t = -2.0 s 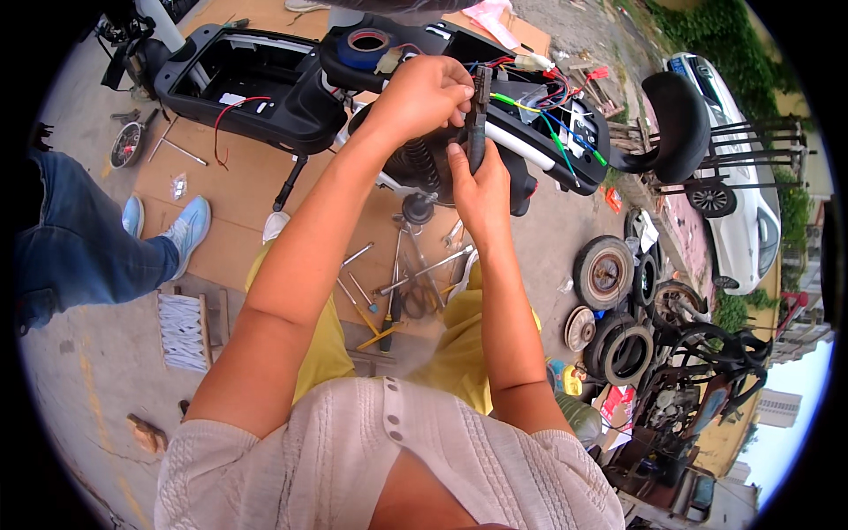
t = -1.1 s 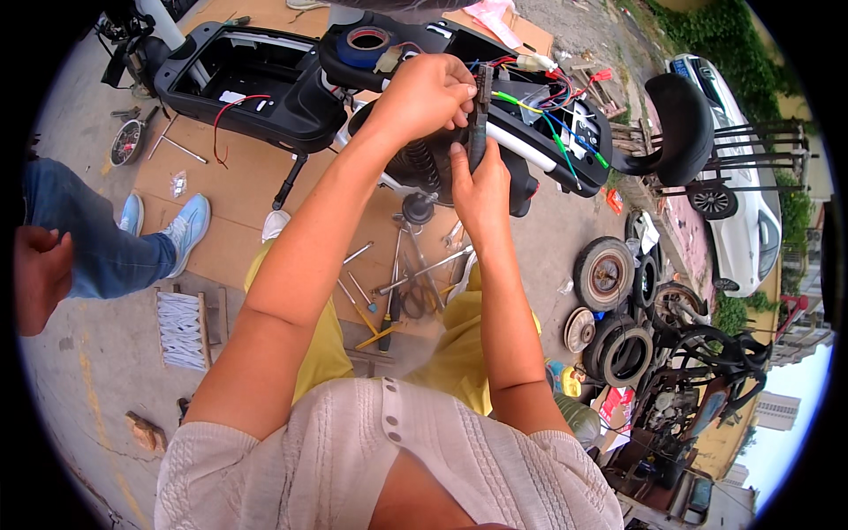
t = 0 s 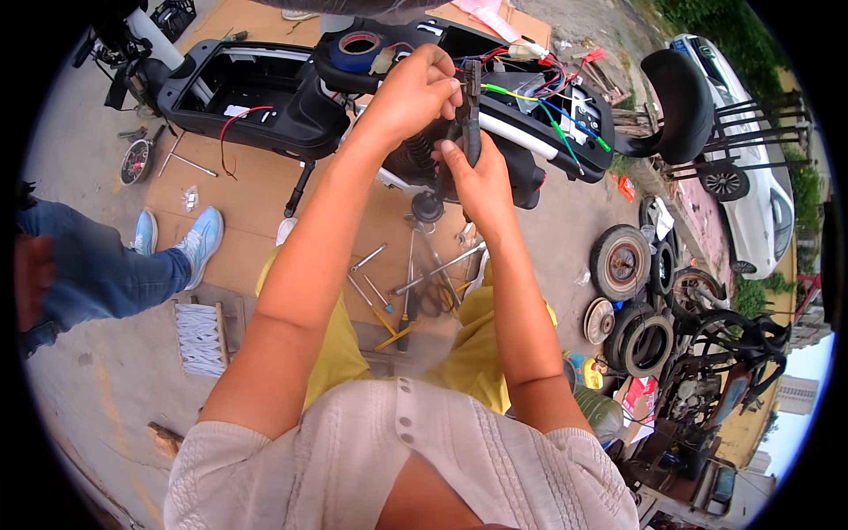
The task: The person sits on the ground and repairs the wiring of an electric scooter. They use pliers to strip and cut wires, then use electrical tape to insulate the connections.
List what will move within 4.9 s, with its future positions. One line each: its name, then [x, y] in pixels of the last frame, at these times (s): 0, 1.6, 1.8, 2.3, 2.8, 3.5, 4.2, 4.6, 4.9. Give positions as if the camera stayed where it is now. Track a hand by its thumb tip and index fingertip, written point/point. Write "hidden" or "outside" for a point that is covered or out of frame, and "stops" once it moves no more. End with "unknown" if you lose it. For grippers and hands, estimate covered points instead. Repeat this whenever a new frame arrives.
black pliers: [470, 113] [442, 279] [403, 293] [420, 263] [439, 270] stops
roll of blue electrical tape: [356, 49] [356, 49] [356, 49] [356, 49] [356, 49] [357, 46] [447, 133] [463, 157] [462, 186]
left hand: [455, 82]/[453, 78] [401, 56]/[410, 47] [395, 54]/[402, 46] [389, 73]/[394, 62] [372, 59]/[383, 53] [261, 46]/[272, 39] [432, 132]/[448, 97] [465, 142]/[472, 128] [476, 185]/[474, 175]
right hand: [448, 146]/[453, 148] [432, 290]/[444, 291] [401, 305]/[410, 303] [428, 271]/[429, 267] [368, 248]/[367, 236] [353, 76]/[348, 62] [489, 145]/[469, 128] [490, 169]/[469, 175] [484, 191]/[462, 201]

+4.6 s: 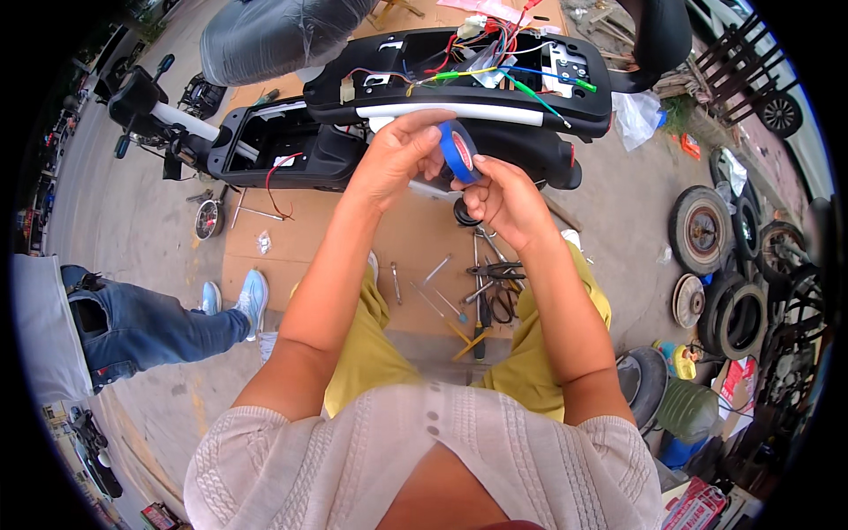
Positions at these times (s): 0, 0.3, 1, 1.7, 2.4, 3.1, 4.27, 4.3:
roll of blue electrical tape: [458, 151] [465, 181] [463, 150] [468, 169] [444, 181] [440, 182] [435, 209] [435, 208]
left hand: [436, 136]/[450, 121] [450, 173]/[463, 165] [475, 176]/[461, 158] [480, 198]/[475, 155] [452, 195]/[457, 152] [437, 211]/[451, 159] [445, 220]/[460, 175] [446, 220]/[460, 174]
right hand: [481, 154]/[463, 167] [484, 178]/[465, 194] [487, 159]/[488, 140] [495, 174]/[500, 169] [495, 184]/[491, 179] [472, 190]/[465, 174] [490, 191]/[495, 180] [490, 193]/[496, 178]

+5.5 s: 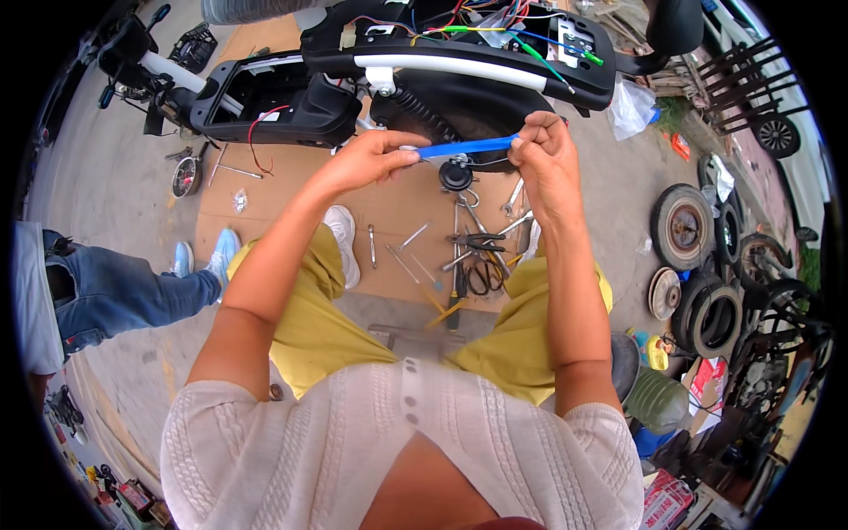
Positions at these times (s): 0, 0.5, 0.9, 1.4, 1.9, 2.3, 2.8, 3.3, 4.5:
roll of blue electrical tape: [403, 152] [374, 133] [341, 106] [286, 64] [214, 18] hidden hidden hidden hidden
strip of blue electrical tape: [466, 147] [442, 152] [461, 226] [443, 425] [428, 305] [421, 246] [438, 123] [454, 170] [480, 85]
left hand: [418, 158]/[426, 146] [380, 138]/[379, 124] [408, 188]/[404, 179] [408, 439]/[423, 424] outside outside [399, 109]/[410, 82] [421, 154]/[442, 148] [420, 40]/[421, 30]
right hand: [514, 142]/[526, 120] [492, 168]/[489, 152] [495, 172]/[484, 162] [450, 441]/[472, 416] [502, 290]/[514, 306] [414, 238]/[419, 252] [504, 75]/[434, 109] [472, 105]/[436, 169] [480, 66]/[465, 60]

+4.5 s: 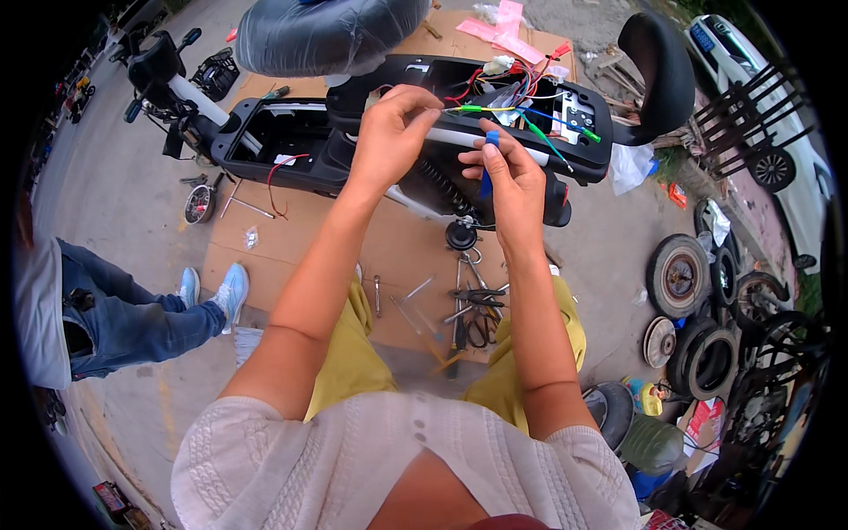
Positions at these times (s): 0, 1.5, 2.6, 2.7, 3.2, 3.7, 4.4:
strip of blue electrical tape: [489, 162] [498, 154] [497, 154] [497, 153] [505, 152] [493, 145] [489, 143]
left hand: [438, 115]/[438, 104] [472, 121]/[468, 115] [464, 116]/[462, 112] [462, 118]/[460, 110] [457, 112]/[460, 110] [463, 111]/[464, 109] [460, 116]/[462, 116]
right hand: [490, 145]/[477, 136] [522, 129]/[506, 112] [531, 128]/[512, 115] [531, 128]/[512, 114] [544, 129]/[536, 119] [503, 124]/[491, 112] [491, 128]/[480, 124]

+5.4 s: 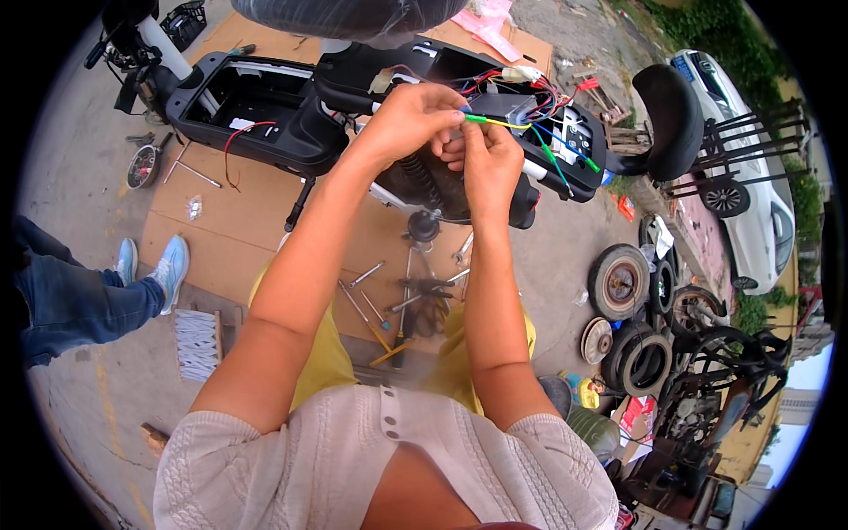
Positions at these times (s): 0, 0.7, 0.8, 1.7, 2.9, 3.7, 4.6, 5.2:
strip of blue electrical tape: [464, 115] [469, 161] [469, 153] [464, 137] [454, 133] [449, 144] stops
yellow wire with green connector: [488, 121] [488, 124] [491, 124] [486, 133] [483, 132] [477, 135] stops
left hand: [459, 115]/[464, 109] [457, 123]/[461, 118] [458, 121]/[463, 120] [458, 127]/[457, 126] [450, 123]/[454, 124] [451, 121]/[443, 106] [445, 133]/[449, 124] [440, 132]/[448, 128]
right hand: [468, 119]/[458, 131] [470, 129]/[459, 133] [470, 131]/[460, 133] [461, 145]/[458, 148] [480, 147]/[471, 131] [465, 148]/[452, 131] [455, 146]/[451, 142] [442, 158]/[438, 157]

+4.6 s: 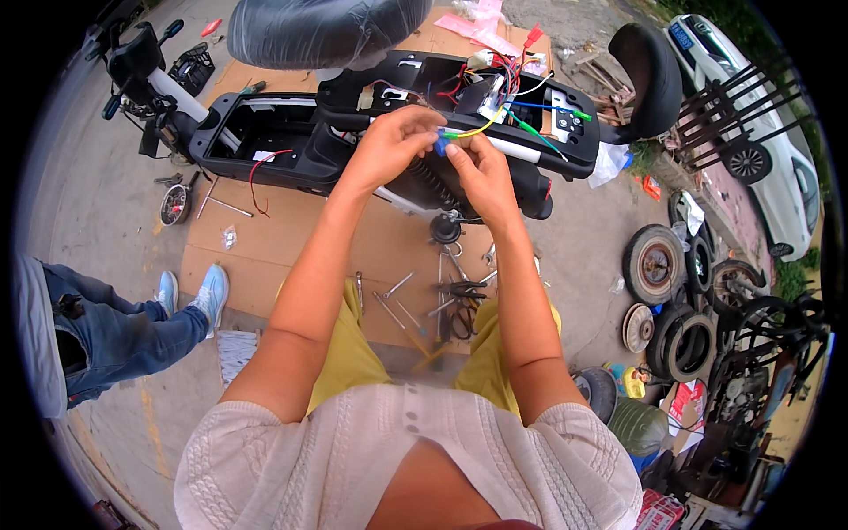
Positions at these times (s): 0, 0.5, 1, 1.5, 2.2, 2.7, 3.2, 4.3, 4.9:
strip of blue electrical tape: [441, 143] [443, 142] [455, 156] [467, 128] [446, 123] [444, 143] [448, 152] [458, 130] [452, 140]
yellow wire with green connector: [465, 134] [464, 128] [478, 135] [486, 123] [462, 136] [462, 133] [466, 141] [460, 134] [478, 131]
left hand: [437, 135]/[440, 126] [433, 134]/[440, 129] [440, 142]/[448, 138] [442, 138]/[438, 139] [443, 131]/[430, 117] [440, 132]/[427, 117] [441, 143]/[444, 140] [445, 133]/[433, 124] [445, 150]/[448, 143]
right hand: [450, 144]/[447, 142] [440, 158]/[438, 158] [466, 142]/[454, 146] [491, 126]/[466, 132] [458, 150]/[450, 131] [441, 155]/[439, 148] [444, 161]/[435, 165] [441, 145]/[434, 142] [453, 141]/[447, 155]

